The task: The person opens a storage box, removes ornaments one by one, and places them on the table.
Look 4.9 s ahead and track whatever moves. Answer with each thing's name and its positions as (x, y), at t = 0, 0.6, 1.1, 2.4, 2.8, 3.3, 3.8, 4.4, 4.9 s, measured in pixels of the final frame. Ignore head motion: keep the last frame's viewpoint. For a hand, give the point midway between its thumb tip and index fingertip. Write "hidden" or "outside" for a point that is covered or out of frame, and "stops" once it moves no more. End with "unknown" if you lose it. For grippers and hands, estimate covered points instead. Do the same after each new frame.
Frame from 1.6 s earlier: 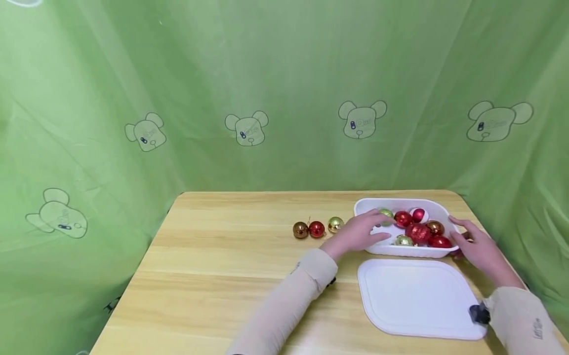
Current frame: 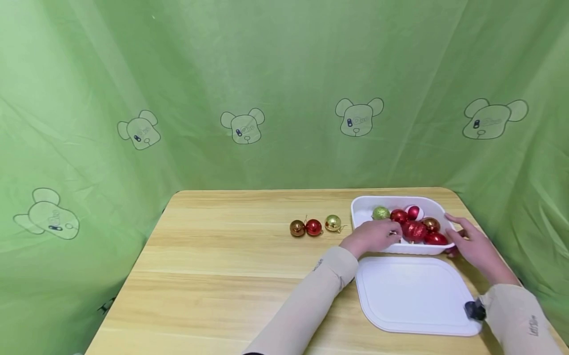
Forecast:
shiny gold ball ornament: (394, 235) (393, 232) (392, 231) (393, 228) (384, 225) (374, 224) (363, 224) (331, 219) (300, 217)
left hand: (414, 236) (412, 237) (414, 232) (406, 223) (397, 221) (387, 220) (376, 221) (344, 217) (314, 213)

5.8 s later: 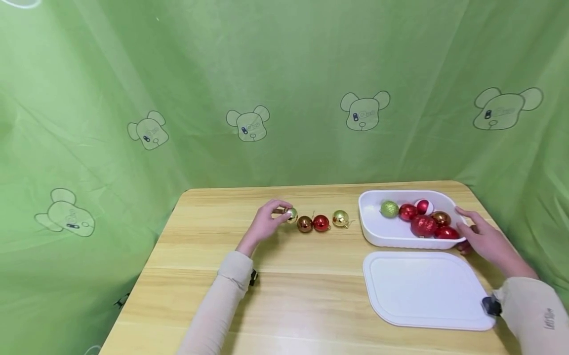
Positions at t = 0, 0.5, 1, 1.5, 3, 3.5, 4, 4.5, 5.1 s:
left hand: (305, 210) (304, 215) (304, 216) (306, 219) (310, 208) (350, 207) (384, 206) (410, 209) (416, 211)

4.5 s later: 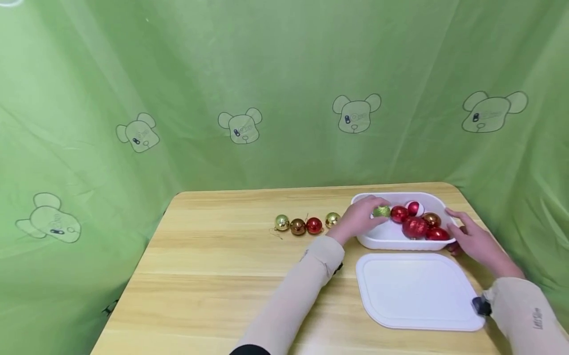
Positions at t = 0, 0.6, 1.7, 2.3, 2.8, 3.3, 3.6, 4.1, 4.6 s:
green glitter ball ornament: (381, 212) (383, 213) (382, 216) (378, 212) (365, 210) (356, 210) (345, 209) (325, 208) (299, 210)
left hand: (402, 210) (407, 212) (400, 215) (397, 211) (383, 210) (373, 209) (363, 208) (342, 207) (316, 210)

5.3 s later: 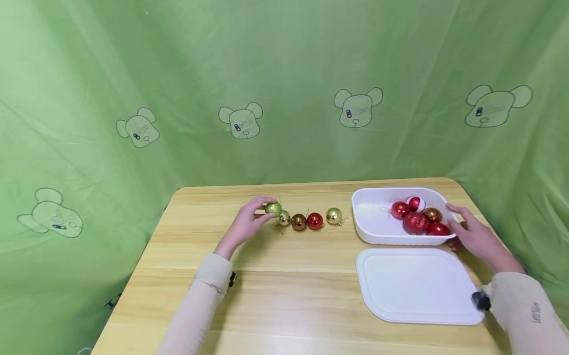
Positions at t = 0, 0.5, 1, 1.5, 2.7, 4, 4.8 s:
green glitter ball ornament: (273, 209) (262, 211) (261, 214) (263, 217) (266, 222) stops
left hand: (291, 208) (279, 210) (278, 212) (280, 214) (280, 214) (343, 206) (422, 221)

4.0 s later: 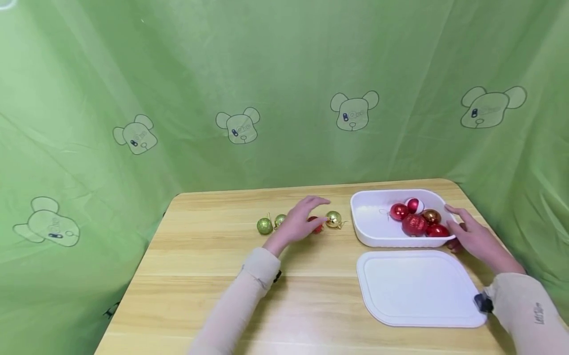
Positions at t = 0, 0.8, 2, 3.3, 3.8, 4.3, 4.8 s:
large red patterned ornament: (414, 225) (414, 225) (415, 225) (407, 227) (404, 222) (388, 213) (367, 213)
left hand: (342, 209) (421, 222) (430, 222) (427, 226) (425, 215) (409, 205) (385, 205)

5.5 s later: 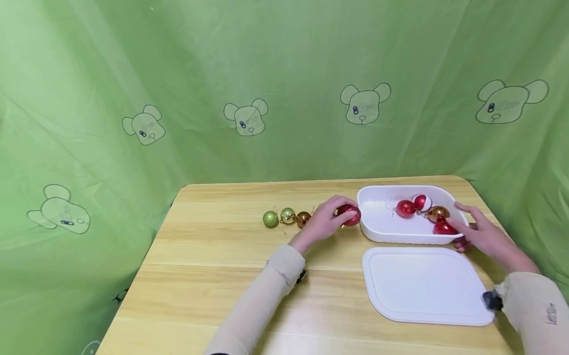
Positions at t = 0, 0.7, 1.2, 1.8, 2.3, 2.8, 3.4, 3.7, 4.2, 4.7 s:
large red patterned ornament: (349, 215) (346, 225) (347, 229) stops
left hand: (369, 209) (367, 221) (370, 227) (371, 229) (370, 228) (375, 223) (405, 211) (419, 211) (429, 211) (424, 214)

